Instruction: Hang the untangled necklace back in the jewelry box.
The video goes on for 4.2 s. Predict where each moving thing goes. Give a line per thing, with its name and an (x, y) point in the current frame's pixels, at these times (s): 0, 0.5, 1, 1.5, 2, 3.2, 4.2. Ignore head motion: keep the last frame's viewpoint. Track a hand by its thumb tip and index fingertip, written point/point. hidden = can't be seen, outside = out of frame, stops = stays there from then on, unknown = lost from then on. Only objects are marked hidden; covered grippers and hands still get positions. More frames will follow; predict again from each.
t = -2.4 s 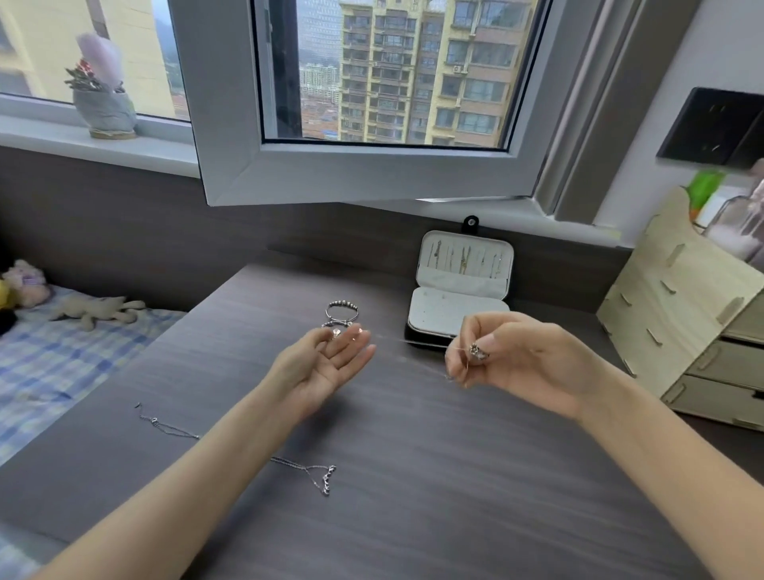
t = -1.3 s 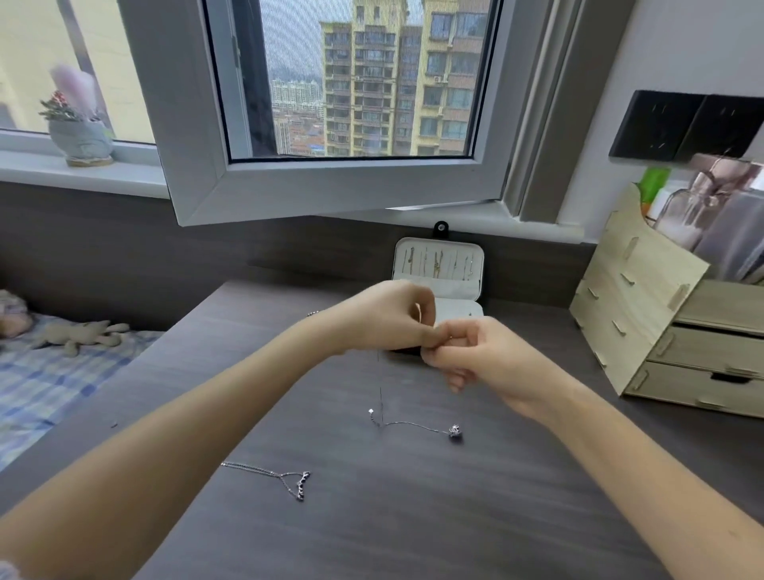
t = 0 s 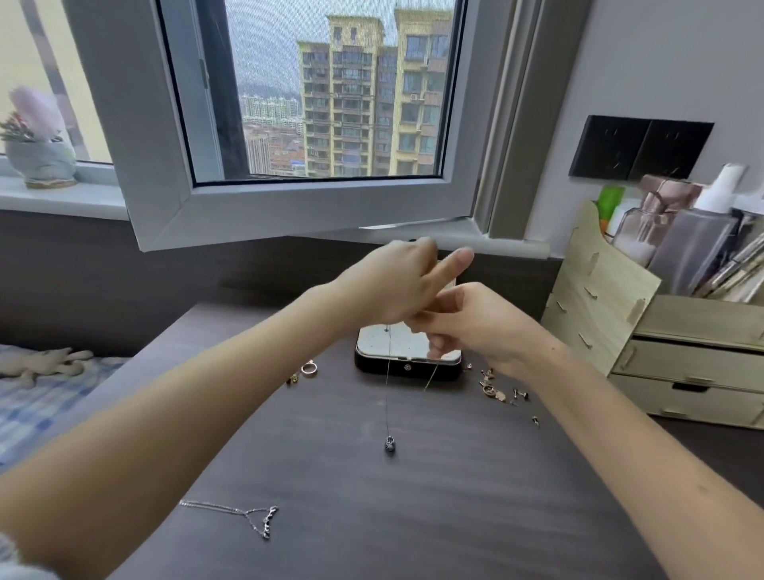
thin necklace with round pendant: (389, 401) (415, 319) (422, 242) (423, 247) (427, 275) stops
left hand: (465, 249)/(432, 271) (402, 154)/(412, 199) (398, 291)/(412, 288) (415, 304)/(413, 306) (411, 293)/(412, 299) (417, 293)/(413, 284) (414, 273)/(410, 281)
right hand: (401, 316)/(410, 332) (405, 223)/(412, 249) (423, 152)/(421, 170) (421, 180)/(420, 194) (425, 246)/(429, 262) (432, 275)/(438, 284) (436, 279)/(441, 286)

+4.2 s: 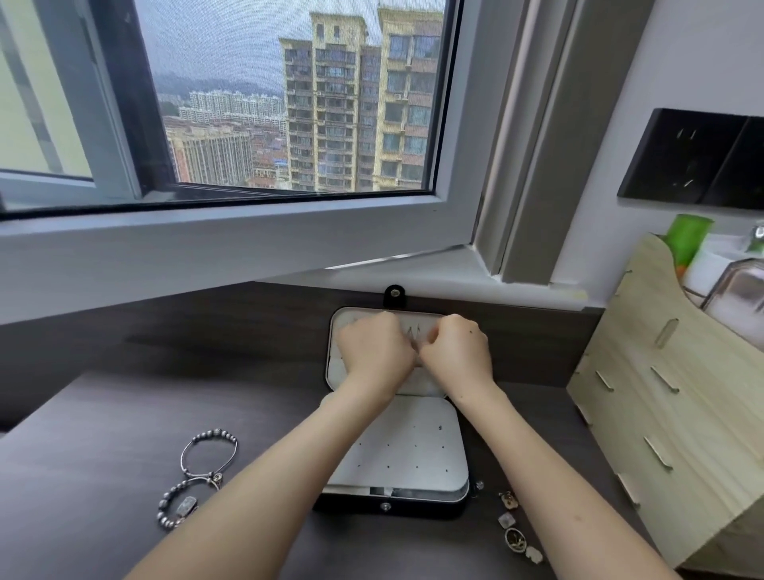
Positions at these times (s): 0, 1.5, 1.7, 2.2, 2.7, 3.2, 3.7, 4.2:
left hand: (397, 330)/(391, 347) outside outside outside outside (131, 514)/(108, 543) (399, 556)/(407, 568) (420, 308)/(436, 343)
right hand: (427, 339)/(436, 354) outside outside outside unknown

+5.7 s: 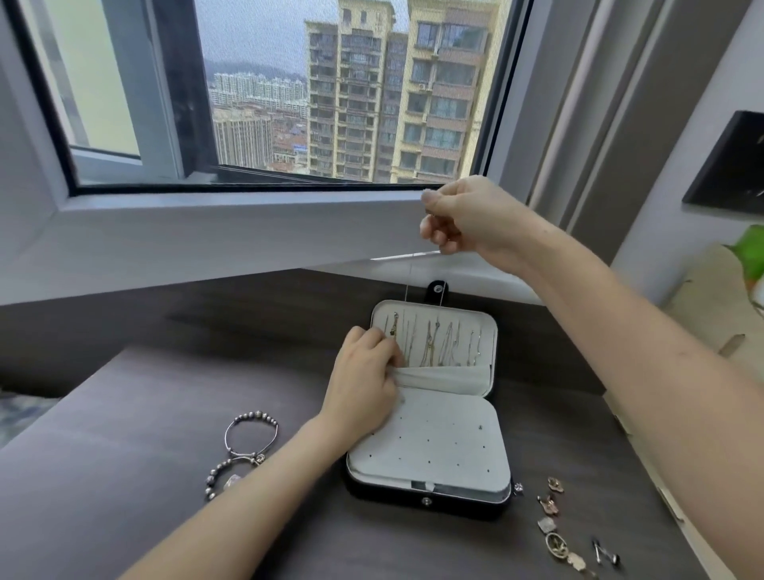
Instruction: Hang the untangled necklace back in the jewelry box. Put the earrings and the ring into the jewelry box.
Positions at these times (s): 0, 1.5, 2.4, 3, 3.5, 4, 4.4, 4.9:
silver necklace with beaded bar pendant: (407, 299) (416, 327) (407, 338) (407, 338) hidden hidden hidden hidden
thin silver beaded bangle: (247, 442) (247, 442) (247, 442) (247, 442) (257, 437) (201, 412) (140, 438) (270, 431)
silver beaded bracelet: (234, 483) (234, 483) (234, 483) (234, 483) (234, 483) (234, 483) (233, 449) (445, 427)
left hand: (376, 369)/(395, 370) (398, 322)/(389, 337) (303, 387)/(312, 386) (229, 441)/(227, 434) (271, 422)/(261, 425) (193, 383)/(196, 404) (125, 406)/(126, 434) (253, 396)/(254, 426)
right hand: (421, 196)/(419, 217) (436, 302)/(435, 307) (355, 440)/(369, 418) (462, 469)/(455, 482) (339, 408)/(341, 412) (266, 506)/(263, 504) (259, 479)/(260, 480) (458, 449)/(465, 454)

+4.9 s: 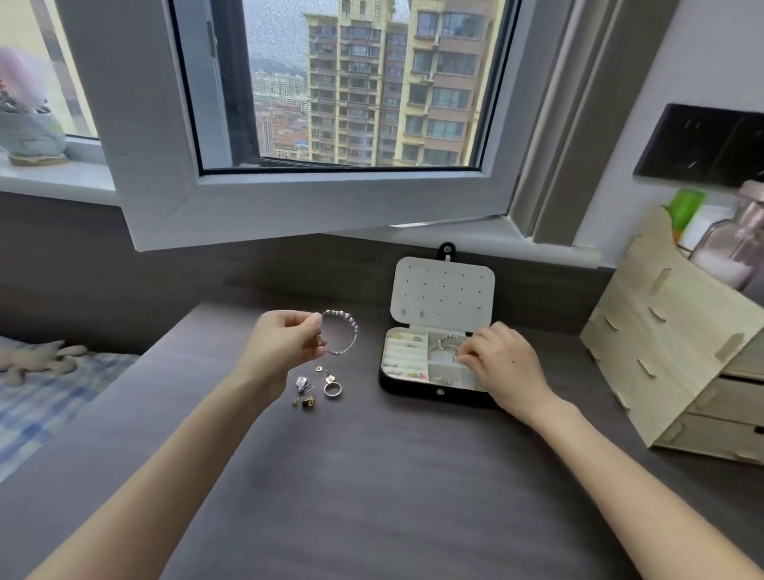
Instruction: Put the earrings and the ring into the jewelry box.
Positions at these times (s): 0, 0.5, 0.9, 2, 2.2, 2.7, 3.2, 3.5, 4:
black jewelry box with white lining: (441, 330) (441, 330) (441, 330) (441, 330) (441, 330) (438, 333) (439, 385) (435, 473) (445, 484)
thin silver beaded bangle: (337, 331) (457, 333) (455, 350) hidden hidden (467, 523) stops
silver beaded bracelet: (454, 347) (458, 522) stops
gold stud earring: (537, 390) (537, 390) (537, 390) (451, 357) (440, 357) (405, 283) (402, 313) (382, 387) (383, 414)
left hand: (319, 315)/(323, 332) (440, 314)/(441, 325) (441, 333)/(437, 337) (457, 349)/(455, 361) (441, 349)/(444, 361) (405, 282)/(408, 286) (404, 309)/(409, 316) (384, 382)/(388, 393) (385, 403)/(385, 419)
right hand: (463, 365)/(469, 365) (520, 352)/(513, 360) (556, 384)/(546, 387) (453, 351)/(452, 355) (440, 361)/(433, 353) (454, 415)/(460, 395) (465, 497)/(477, 479) outside (385, 419)/(390, 418)

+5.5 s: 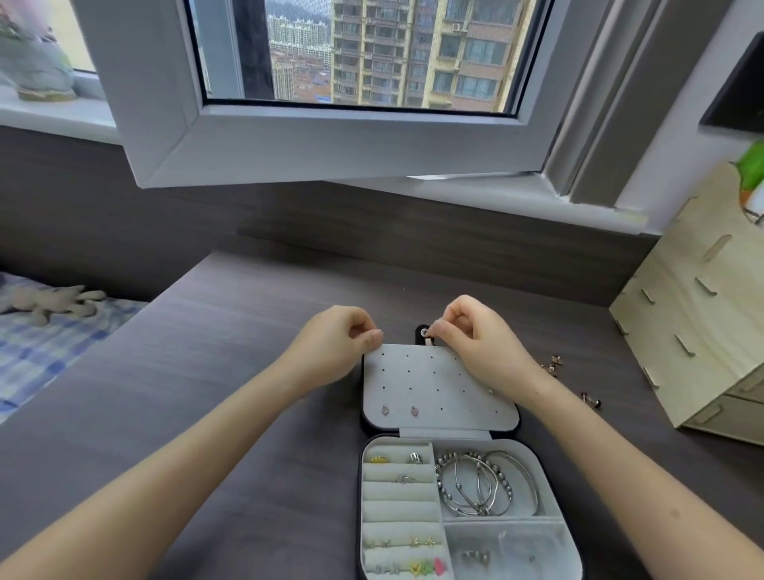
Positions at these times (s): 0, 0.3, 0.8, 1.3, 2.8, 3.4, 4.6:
black jewelry box with white lining: (451, 448) (451, 448) (455, 440) (460, 451) (450, 466) (448, 465) (444, 438)
gold stud earring: (430, 334) (432, 314) (393, 341) (396, 368) (414, 421) (416, 418) hidden
left hand: (379, 329)/(375, 343) (374, 313)/(378, 333) (369, 305)/(375, 321) (373, 342)/(388, 355) (409, 411)/(411, 424) (408, 415)/(409, 421) (395, 328)/(390, 322)
right hand: (435, 319)/(442, 330) (433, 313)/(437, 322) (388, 336)/(397, 341) (389, 359)/(411, 355) (405, 413)/(437, 409) (404, 414)/(438, 406) (523, 348)/(517, 344)

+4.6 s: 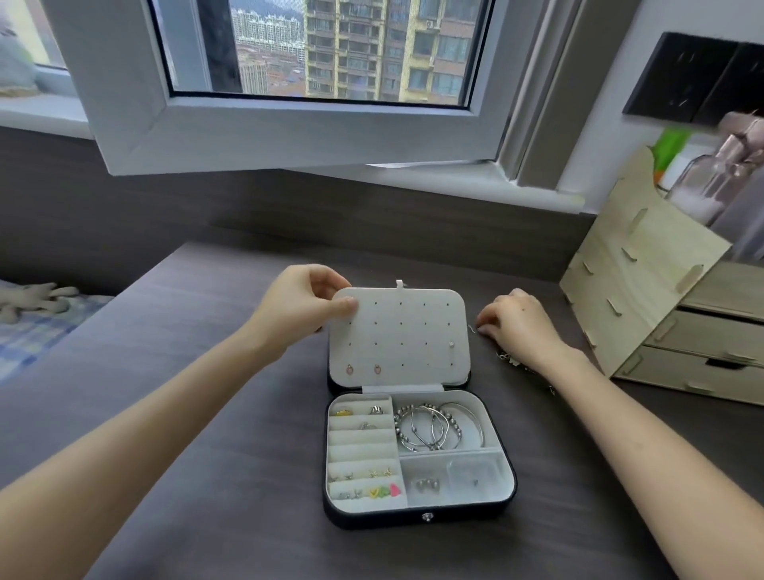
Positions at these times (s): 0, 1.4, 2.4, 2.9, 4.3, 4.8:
small silver drop earring: (474, 328) (408, 314) (405, 320) (405, 320) (405, 320) hidden
rose gold stud earring: hidden hidden hidden (507, 332) (379, 297) (393, 323)
left hand: (357, 298)/(352, 293) (384, 298)/(395, 287) (363, 291)/(377, 277) (364, 288)/(378, 285) (382, 292)/(382, 301) (377, 279)/(375, 292)
right hand: (479, 318)/(474, 316) (416, 304)/(415, 314) (447, 281)/(461, 322) (513, 323)/(510, 319) (379, 295)/(381, 295) (391, 321)/(398, 327)

